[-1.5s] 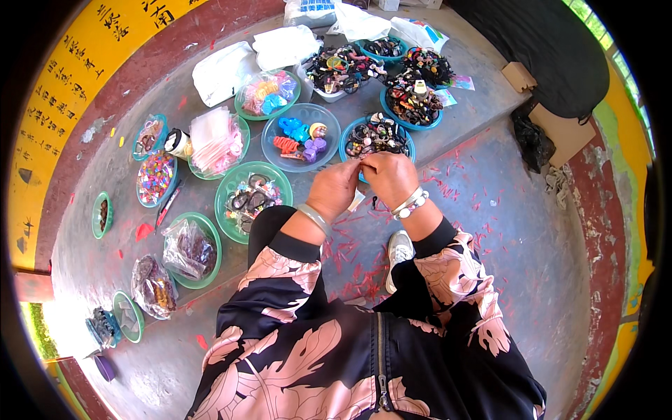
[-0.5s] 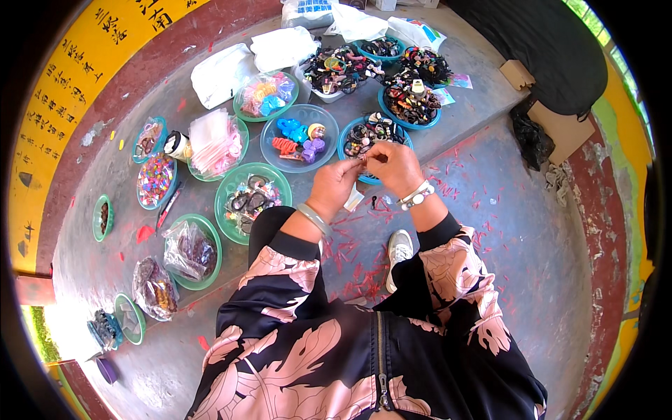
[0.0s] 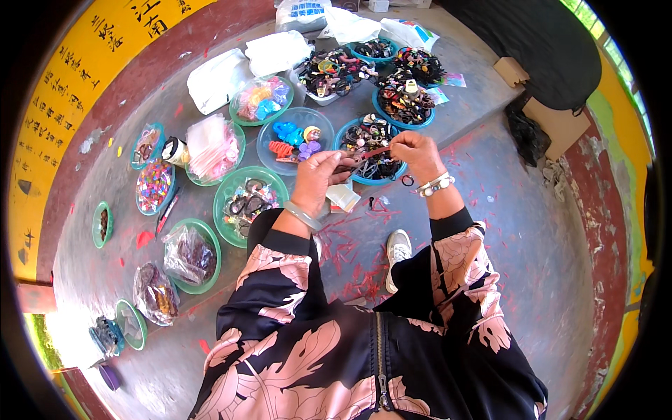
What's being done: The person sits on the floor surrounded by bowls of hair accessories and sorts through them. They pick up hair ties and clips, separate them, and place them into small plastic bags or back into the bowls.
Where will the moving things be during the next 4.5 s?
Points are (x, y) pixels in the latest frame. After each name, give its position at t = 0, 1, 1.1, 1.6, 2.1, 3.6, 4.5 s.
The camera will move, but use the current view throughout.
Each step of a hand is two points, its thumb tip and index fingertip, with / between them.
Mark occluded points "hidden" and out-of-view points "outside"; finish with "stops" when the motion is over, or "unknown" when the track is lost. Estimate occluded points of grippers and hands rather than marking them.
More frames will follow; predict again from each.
small clear bag of dark hair ties: (348, 168) (351, 198) (351, 202) (353, 207) (357, 210) (362, 204) (365, 206)
left hand: (337, 155)/(346, 155) (345, 181)/(352, 182) (346, 185)/(354, 186) (349, 190)/(357, 192) (352, 191)/(360, 193) (349, 188)/(356, 180) (350, 187)/(355, 183)
right hand: (394, 146)/(391, 148) (465, 175)/(470, 172) (473, 175)/(481, 175) (489, 164)/(477, 162) (494, 155)/(505, 151) (373, 188)/(368, 181) (375, 192)/(367, 188)

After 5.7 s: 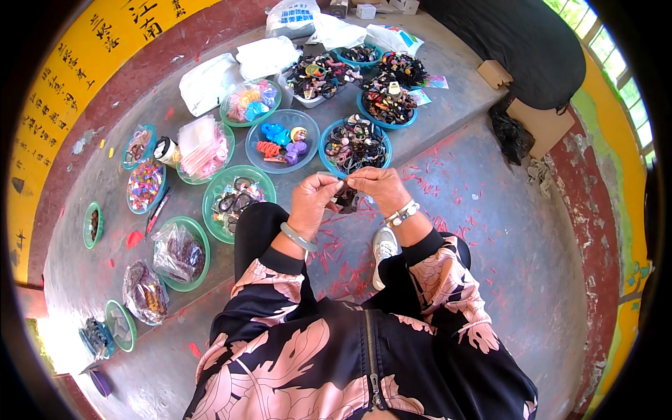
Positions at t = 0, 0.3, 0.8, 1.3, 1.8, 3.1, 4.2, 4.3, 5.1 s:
small clear bag of dark hair ties: (345, 196) (344, 197) (330, 200) (333, 204) (329, 206) (320, 199) (322, 196) (323, 196) (226, 210)
left hand: (338, 183)/(337, 183) (333, 183)/(334, 185) (325, 192)/(328, 193) (331, 199)/(333, 200) (317, 197)/(324, 200) (297, 193)/(306, 193) (301, 202)/(310, 206) (302, 203)/(310, 206) (214, 220)/(216, 214)
right hand: (351, 182)/(349, 179) (351, 179)/(351, 182) (342, 192)/(342, 184) (345, 200)/(347, 200) (345, 197)/(346, 196) (339, 207)/(333, 197) (342, 193)/(334, 188) (342, 191)/(335, 188) (354, 182)/(345, 181)

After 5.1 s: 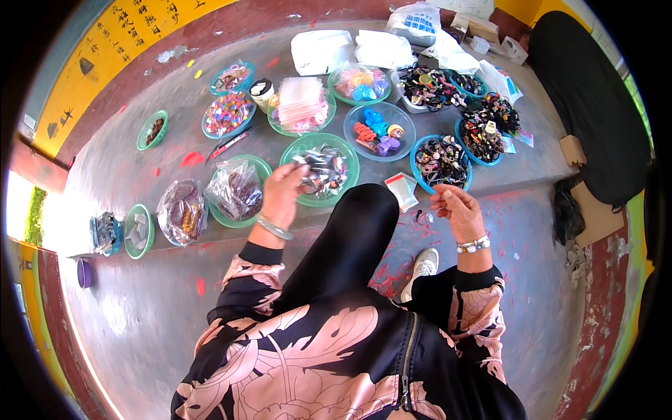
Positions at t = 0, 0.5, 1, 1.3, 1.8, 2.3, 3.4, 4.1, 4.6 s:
left hand: (304, 170)/(306, 167) (302, 189)/(303, 190) (315, 192)/(319, 194) (335, 191)/(337, 186) (336, 165)/(336, 166) (405, 174)/(400, 180) (395, 179)/(392, 177) (409, 190)/(412, 186) (407, 194)/(412, 194)
right hand: (447, 192)/(437, 188) (439, 201)/(431, 202) (427, 204)/(420, 205) (421, 205)/(415, 208) (399, 211)/(394, 215) (370, 278)/(366, 272) (388, 260)/(386, 258) (418, 185)/(418, 188) (421, 182)/(428, 187)

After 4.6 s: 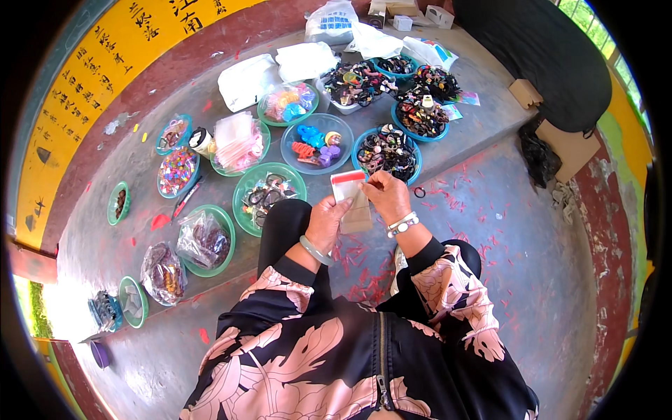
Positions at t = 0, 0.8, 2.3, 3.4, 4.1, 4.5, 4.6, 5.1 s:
single clear bag with red strip: hidden hidden (384, 161) (379, 162) (351, 194) (351, 186) (350, 186) (350, 201)
left hand: (348, 201)/(354, 198) (344, 197)/(353, 198) (357, 215)/(358, 201) (344, 181)/(344, 180) (334, 191)/(340, 192) (348, 198)/(352, 197) stops
right hand: (360, 185)/(370, 186) (363, 188)/(368, 189) (397, 162)/(395, 163) (392, 170)/(389, 170) (356, 206)/(354, 208) (361, 199)/(359, 201) stops

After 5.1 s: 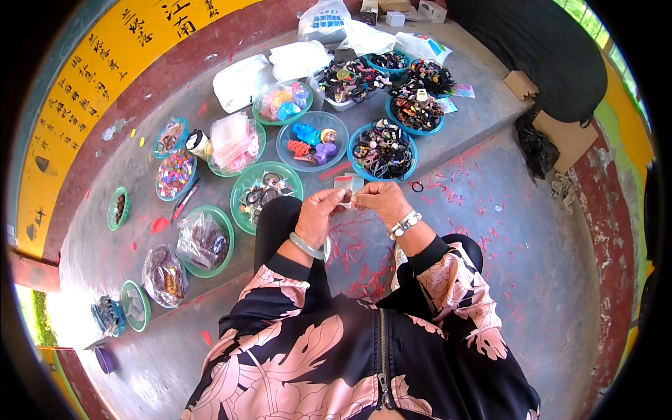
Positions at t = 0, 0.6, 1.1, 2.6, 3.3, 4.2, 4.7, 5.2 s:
left hand: (340, 193)/(347, 193) (343, 192)/(350, 191) (337, 192)/(353, 193) (341, 196)/(347, 199) (338, 193)/(345, 194) (346, 200)/(353, 199) (343, 198)/(342, 199) (353, 207)/(348, 203)
right hand: (354, 197)/(357, 200) (368, 191)/(370, 189) (362, 193)/(363, 189) (358, 201)/(362, 201) (355, 209)/(360, 207) (361, 195)/(363, 195) (360, 190)/(361, 189) (353, 194)/(349, 199)

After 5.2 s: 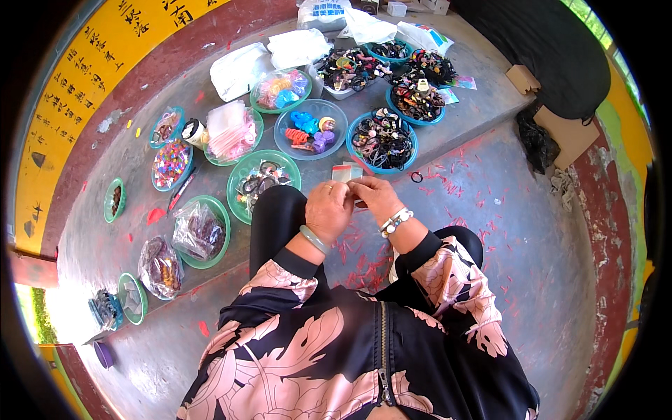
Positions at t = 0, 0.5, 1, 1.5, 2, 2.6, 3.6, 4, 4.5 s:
single clear bag with red strip: (352, 176) (358, 179) (351, 176) (354, 190) (357, 193) (356, 200) (346, 185) (346, 175) (340, 152)
left hand: (352, 196)/(347, 192) (349, 188)/(353, 188) (342, 184)/(346, 185) (352, 194)/(357, 192) (359, 205)/(363, 199) (359, 209)/(364, 200) (353, 192)/(356, 185) (345, 183)/(350, 182) (338, 149)/(344, 153)
right hand: (353, 183)/(348, 188) (365, 187)/(363, 190) (374, 182)/(373, 178) (365, 194)/(365, 188) (365, 199)/(365, 198) (364, 201)/(364, 207) (358, 199)/(350, 191) (357, 193)/(347, 178) (397, 131)/(391, 128)

